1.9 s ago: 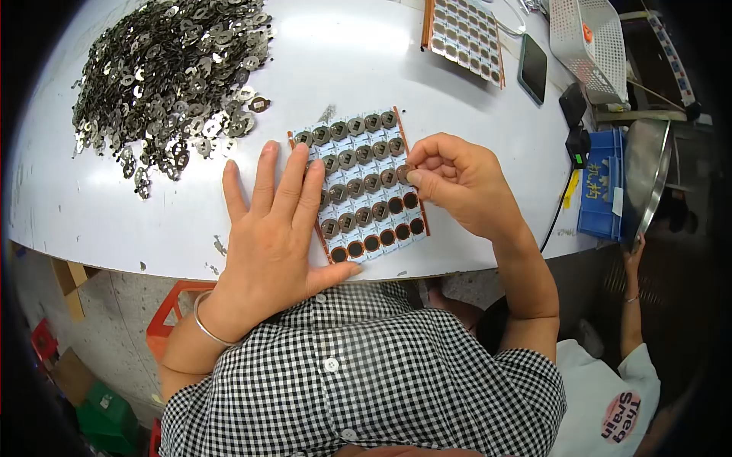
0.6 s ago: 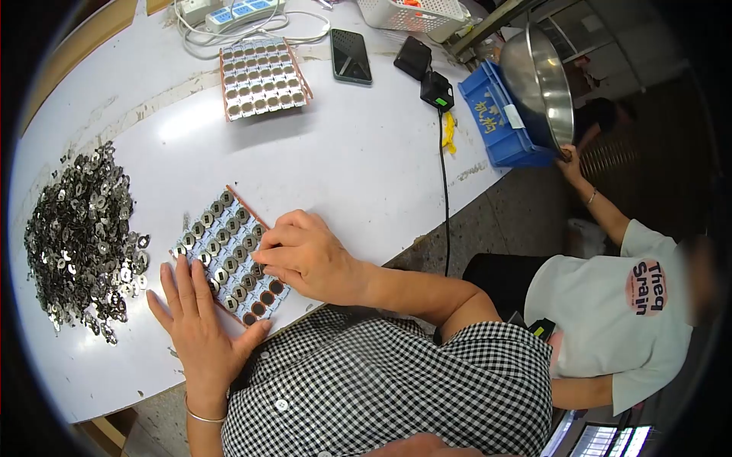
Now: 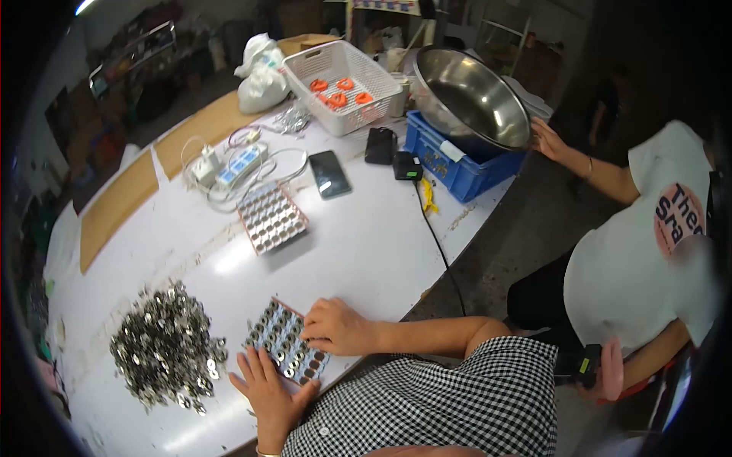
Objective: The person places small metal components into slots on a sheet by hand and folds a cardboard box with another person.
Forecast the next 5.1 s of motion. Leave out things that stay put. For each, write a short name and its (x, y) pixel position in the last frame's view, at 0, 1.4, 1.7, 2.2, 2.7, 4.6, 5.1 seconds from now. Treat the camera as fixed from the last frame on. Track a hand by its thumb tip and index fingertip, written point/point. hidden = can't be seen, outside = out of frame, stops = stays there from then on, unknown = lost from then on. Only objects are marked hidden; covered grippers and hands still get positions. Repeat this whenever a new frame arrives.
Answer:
right hand: (312, 347)/(305, 338) (314, 346)/(310, 336) (314, 345)/(309, 335) (315, 346)/(308, 333) (305, 334)/(294, 315) unknown

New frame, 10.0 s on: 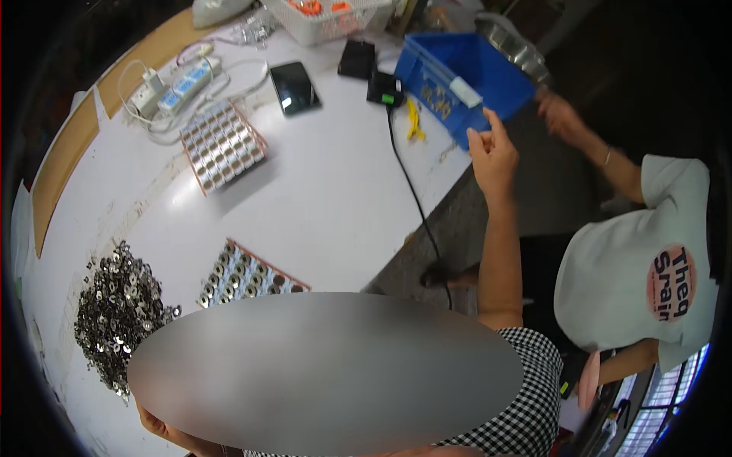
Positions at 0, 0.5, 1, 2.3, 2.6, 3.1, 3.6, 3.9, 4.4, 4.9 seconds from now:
left hand: (147, 386)/(144, 366) (129, 357)/(125, 332) (180, 390)/(174, 370) outside outside outside outside (191, 454)/(182, 456) (186, 426)/(168, 419) (238, 373)/(221, 360)
right hand: (470, 132)/(480, 113) (469, 214)/(480, 190) (361, 263)/(361, 219) (222, 174)/(210, 159) (221, 166)/(210, 150) (189, 211)/(184, 178) (210, 183)/(195, 166) (246, 174)/(229, 156) (263, 191)/(244, 173) (261, 232)/(244, 219)

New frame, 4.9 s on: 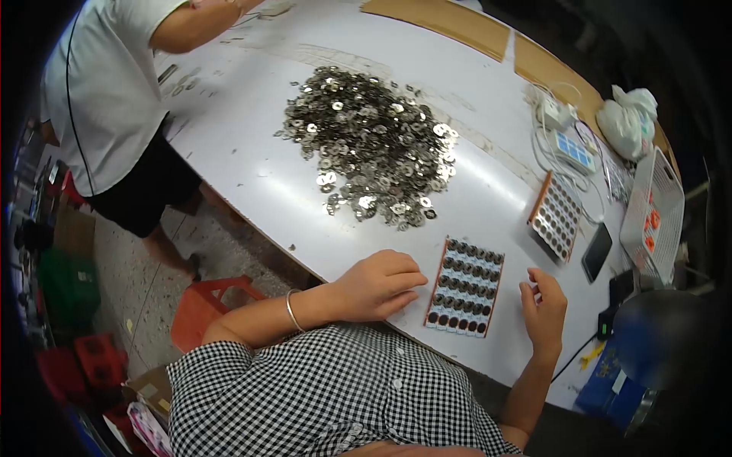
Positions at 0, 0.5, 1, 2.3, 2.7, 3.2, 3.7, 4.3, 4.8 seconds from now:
small round metal component: hidden hidden hidden hidden (418, 208) (455, 203) (455, 203) (442, 204) (484, 238)
left hand: (407, 296)/(425, 281) (410, 301)/(420, 285) (408, 297)/(418, 282) (440, 335)/(470, 297) (430, 336)/(458, 300) (429, 337)/(456, 301) stops
right hand: (526, 287)/(532, 271) (521, 292)/(525, 274) (517, 290)/(522, 271) (483, 242)/(482, 227) (425, 215)/(423, 202) (481, 212)/(482, 207) (466, 215)/(464, 209) (443, 208)/(443, 203) (497, 248)/(495, 244)

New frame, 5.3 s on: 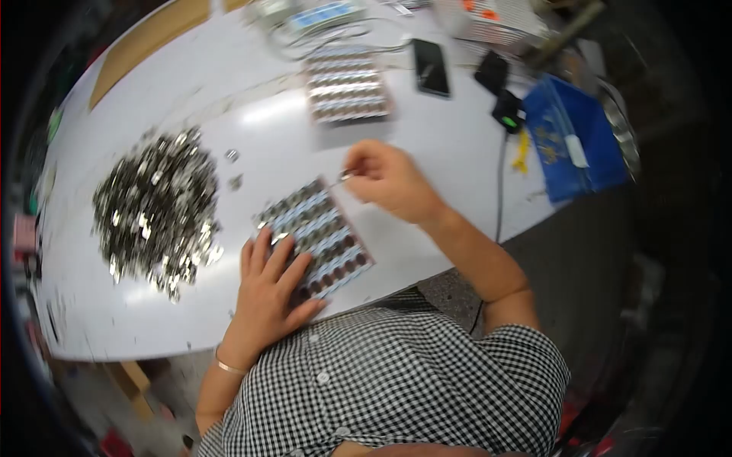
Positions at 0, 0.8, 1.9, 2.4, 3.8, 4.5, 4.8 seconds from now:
small round metal component: (345, 175) (323, 184) (344, 200) (344, 237) stops
left hand: (318, 304)/(304, 255) (318, 305)/(301, 257) (312, 300)/(274, 236) (317, 292)/(284, 232) stops
right hand: (347, 183)/(343, 172) (327, 185)/(319, 176) (345, 199)/(342, 198) (347, 236)/(344, 231) (346, 243)/(344, 229) stops

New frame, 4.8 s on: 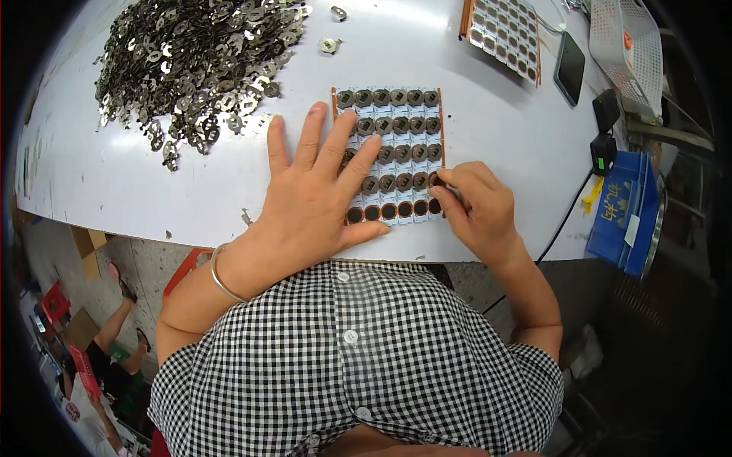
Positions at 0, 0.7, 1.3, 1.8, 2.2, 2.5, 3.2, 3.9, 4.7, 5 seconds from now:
small round metal component: (329, 46) (328, 42) (412, 42) (482, 120) (475, 145) (474, 141) (471, 133) (437, 189) (434, 196) (435, 197)
right hand: (437, 191)/(443, 177) (328, 50)/(329, 39) (413, 44)/(411, 37) (485, 123)/(480, 112) (481, 146)/(477, 136) (485, 147)/(477, 130) (496, 132)/(485, 121) (442, 188)/(444, 184) (435, 205)/(438, 188) (432, 207)/(439, 191)

